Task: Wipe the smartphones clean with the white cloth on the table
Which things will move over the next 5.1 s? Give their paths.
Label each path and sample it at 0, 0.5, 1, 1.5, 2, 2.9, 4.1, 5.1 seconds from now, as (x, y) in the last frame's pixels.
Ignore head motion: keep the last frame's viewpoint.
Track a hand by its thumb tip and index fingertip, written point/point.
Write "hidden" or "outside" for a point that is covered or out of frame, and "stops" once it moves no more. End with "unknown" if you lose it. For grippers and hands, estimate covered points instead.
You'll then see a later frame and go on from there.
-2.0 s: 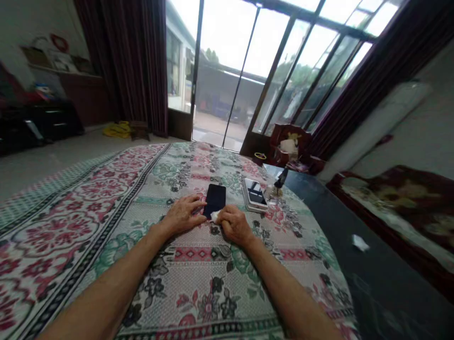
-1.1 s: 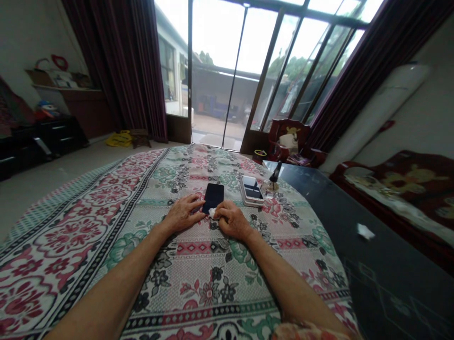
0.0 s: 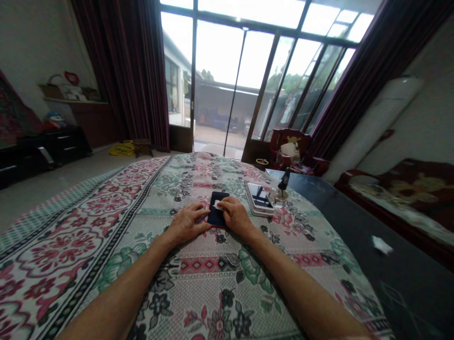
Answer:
white cloth: (218, 205) (212, 217) (211, 223) (216, 195) (220, 218) (228, 215) (224, 212) (230, 207)
right hand: (226, 210)/(216, 208) (220, 220)/(212, 225) (219, 225)/(213, 232) (223, 198)/(214, 196) (229, 219)/(220, 221) (232, 216)/(226, 216) (231, 215)/(222, 213) (234, 209)/(227, 204)

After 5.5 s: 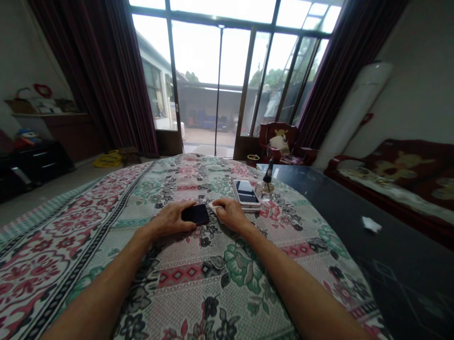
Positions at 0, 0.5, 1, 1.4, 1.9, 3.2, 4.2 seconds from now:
dark smartphone with red edge: (195, 214) (188, 213) (188, 212) (186, 205) (180, 212) (186, 209) (189, 218)
white cloth: (213, 207) (211, 214) (210, 217) (206, 216) (206, 220) (197, 268) (197, 268)
left hand: (194, 223)/(199, 205) (188, 222)/(196, 203) (186, 221)/(193, 201) (187, 213)/(191, 196) (187, 212)/(192, 202) (185, 221)/(193, 204) (179, 216)/(186, 208)
right hand: (219, 209)/(211, 206) (210, 205)/(203, 202) (207, 205)/(202, 202) (203, 202)/(199, 199) (203, 203)/(200, 200) (203, 215)/(206, 224) (201, 219)/(197, 212)

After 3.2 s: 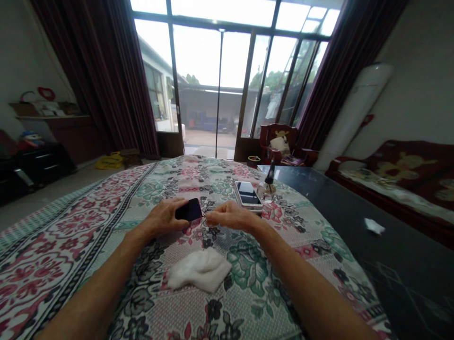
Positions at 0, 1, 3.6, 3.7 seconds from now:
dark smartphone with red edge: (188, 211) (192, 219) (196, 220) (195, 220)
left hand: (188, 223)/(195, 206) (181, 217)/(188, 209) (183, 219)/(185, 221) (183, 219)/(185, 220)
right hand: (206, 216)/(209, 225) (203, 221)/(199, 214) (209, 191)/(205, 192) (203, 191)/(198, 190)

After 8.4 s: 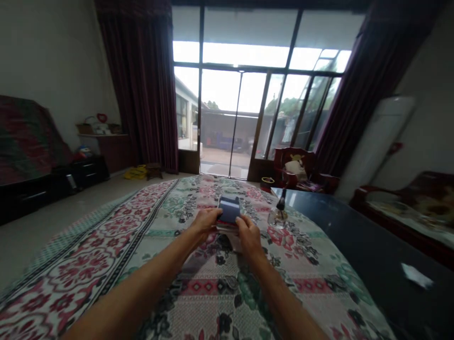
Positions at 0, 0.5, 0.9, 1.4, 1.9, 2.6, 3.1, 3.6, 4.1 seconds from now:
dark smartphone with red edge: (228, 210) (154, 231) (131, 238) (133, 239) (142, 229) (145, 223) stops
stack of light-colored smartphones: (227, 226) (150, 251) (124, 265) (128, 265) (139, 252) (139, 243) (141, 243) (137, 245) (137, 244)
left hand: (225, 211)/(223, 214) (146, 234)/(147, 238) (119, 244)/(127, 243) (125, 239)/(128, 236) (137, 227)/(138, 224) (135, 218)/(139, 223) (135, 221)/(138, 221) (133, 220)/(137, 222) (140, 216)/(142, 217)
right hand: (237, 218)/(234, 215) (162, 240)/(162, 235) (135, 248)/(142, 241) (132, 266)/(138, 244) (141, 256)/(146, 236) (139, 248)/(148, 228) (140, 247)/(148, 227) (136, 246)/(148, 226) (140, 244)/(154, 220)

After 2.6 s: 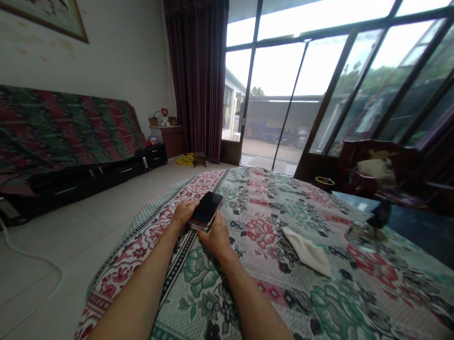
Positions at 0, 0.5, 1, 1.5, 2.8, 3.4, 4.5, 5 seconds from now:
left hand: (199, 201)/(200, 206) (198, 204)/(200, 204) (197, 203)/(199, 205) (203, 201)/(203, 202) stops

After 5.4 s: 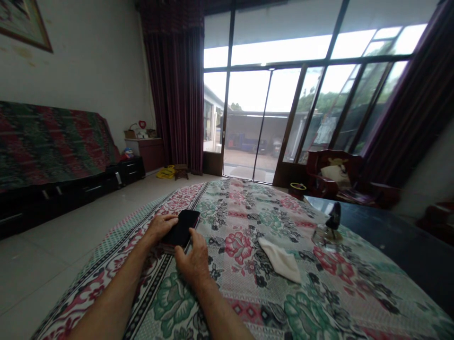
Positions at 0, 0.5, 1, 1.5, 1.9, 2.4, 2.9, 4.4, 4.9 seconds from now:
stack of light-colored smartphones: (173, 247) (177, 254) (178, 257) (174, 251) (176, 252) (174, 248) (175, 247) (174, 249) (182, 248)
left hand: (178, 219)/(179, 219) (179, 221)/(180, 223) (180, 223)/(181, 225) (177, 220)/(179, 217) (177, 221)/(178, 222) (181, 218)/(183, 215) (180, 219)/(184, 216) (177, 221)/(181, 216) (199, 210)/(198, 206)
right hand: (180, 248)/(189, 229) (194, 236)/(194, 228) (193, 237)/(190, 231) (188, 233)/(190, 227) (192, 231)/(193, 227) (192, 228)/(194, 220) (192, 228)/(196, 218) (189, 232)/(193, 221) (224, 234)/(215, 242)

